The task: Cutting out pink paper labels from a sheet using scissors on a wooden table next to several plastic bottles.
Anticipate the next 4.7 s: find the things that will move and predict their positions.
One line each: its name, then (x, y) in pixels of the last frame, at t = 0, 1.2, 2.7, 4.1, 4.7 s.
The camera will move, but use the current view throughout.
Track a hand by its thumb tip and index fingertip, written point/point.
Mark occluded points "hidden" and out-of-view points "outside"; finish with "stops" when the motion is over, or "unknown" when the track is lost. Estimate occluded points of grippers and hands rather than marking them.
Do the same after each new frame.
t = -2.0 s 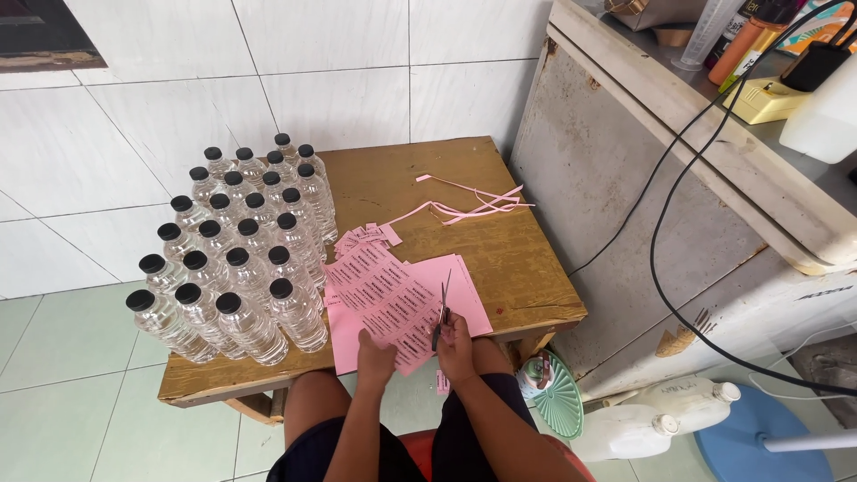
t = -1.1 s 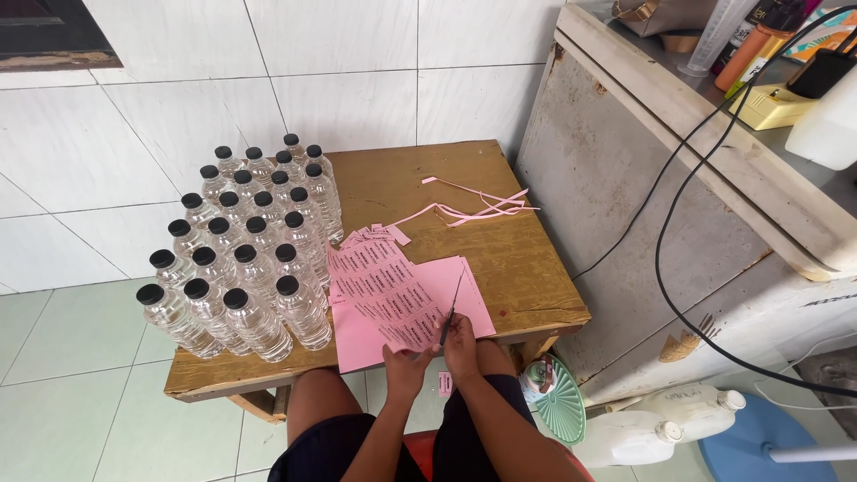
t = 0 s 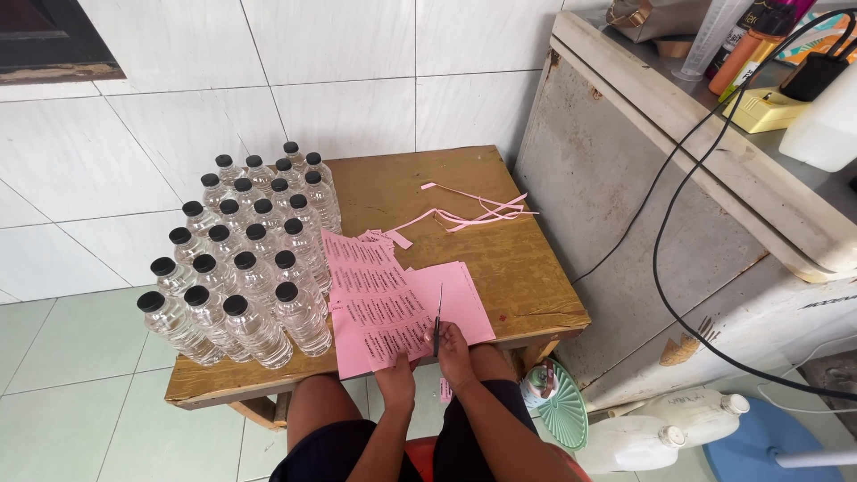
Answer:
pink printed label sheet: (375, 297) (370, 280) (427, 283) (440, 323) (435, 318)
black-handled scissors: (438, 323) (454, 314) (491, 314) (498, 292) (503, 294)
left hand: (402, 348)/(385, 335) (390, 340)/(369, 325) (438, 336)/(434, 335) (385, 350)/(389, 344) (382, 346)/(383, 343)
right hand: (429, 332)/(438, 332) (435, 325)/(447, 316) (469, 312)/(489, 313) (492, 306)/(505, 284) (491, 305)/(506, 279)

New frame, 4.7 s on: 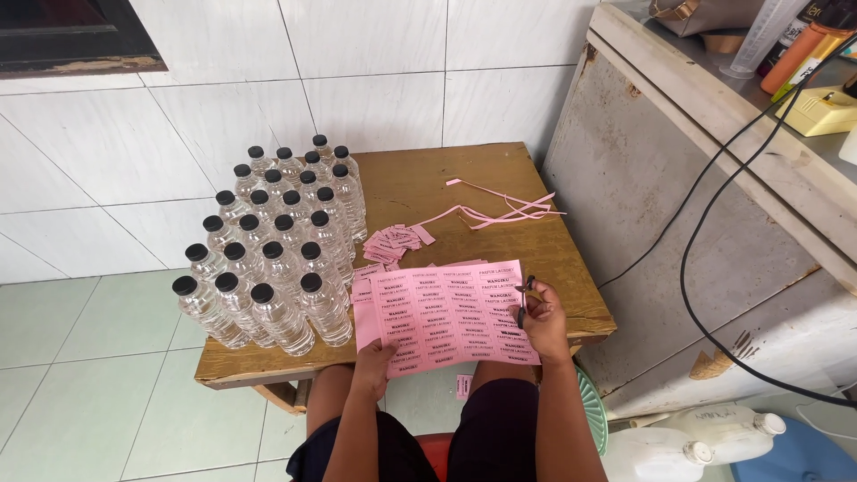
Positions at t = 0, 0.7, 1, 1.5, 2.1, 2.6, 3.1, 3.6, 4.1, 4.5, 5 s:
pink printed label sheet: (453, 317) (440, 288) (429, 268) (421, 246) (444, 260) stops
black-handled scissors: (522, 296) (550, 282) (478, 321) (457, 341) (453, 338) stops
left hand: (398, 342)/(400, 338) (394, 325)/(392, 314) (384, 307)/(382, 296) (377, 300)/(374, 289) (391, 307)/(389, 295) stops
right hand: (510, 307)/(526, 281) (521, 291)/(534, 285) (479, 332)/(466, 329) (458, 355)/(461, 356) (448, 350)/(452, 348) stops

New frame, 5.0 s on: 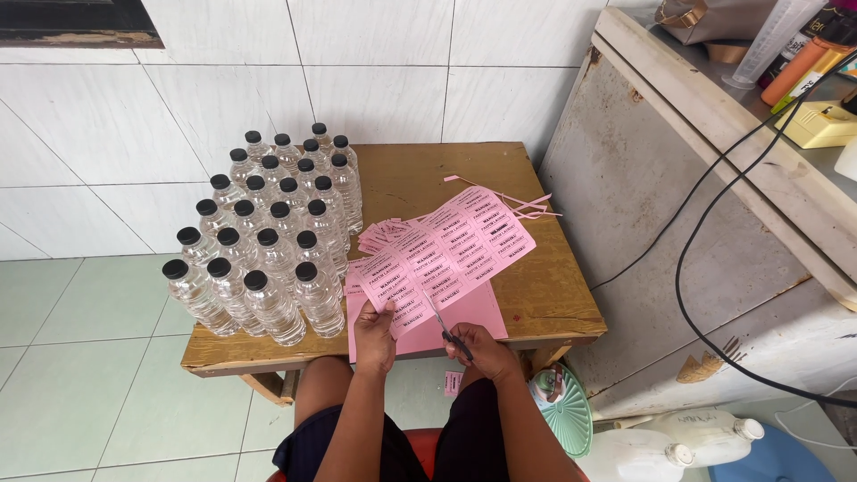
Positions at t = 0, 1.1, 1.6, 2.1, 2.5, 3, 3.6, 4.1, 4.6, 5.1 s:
pink printed label sheet: (446, 258) (446, 257) (446, 259) (431, 264) (418, 269) (414, 271) (418, 278) (416, 273) stops

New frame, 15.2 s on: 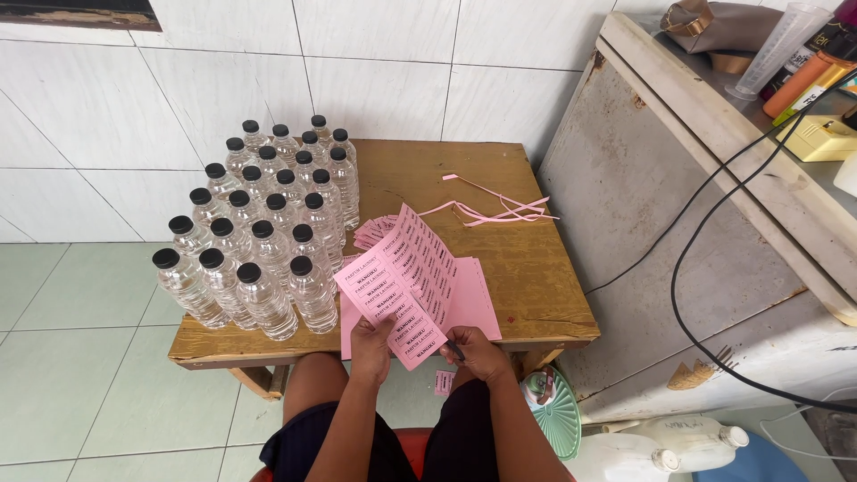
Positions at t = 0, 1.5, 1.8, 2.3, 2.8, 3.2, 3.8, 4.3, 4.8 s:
pink printed label sheet: (399, 285) (388, 302) (388, 302) (386, 302) (385, 310) (386, 310) (389, 310) (394, 312) (396, 313)
black-handled scissors: (447, 343) (447, 347) (447, 349) (448, 348) (450, 349) (452, 351) (452, 353) (457, 357) (460, 358)
left hand: (395, 314)/(390, 301) (380, 302)/(381, 298) (381, 303)/(382, 298) (382, 303)/(380, 297) (394, 306)/(384, 296) (395, 306)/(386, 298) (397, 308)/(387, 299) (406, 313)/(392, 298) (411, 315)/(397, 300)

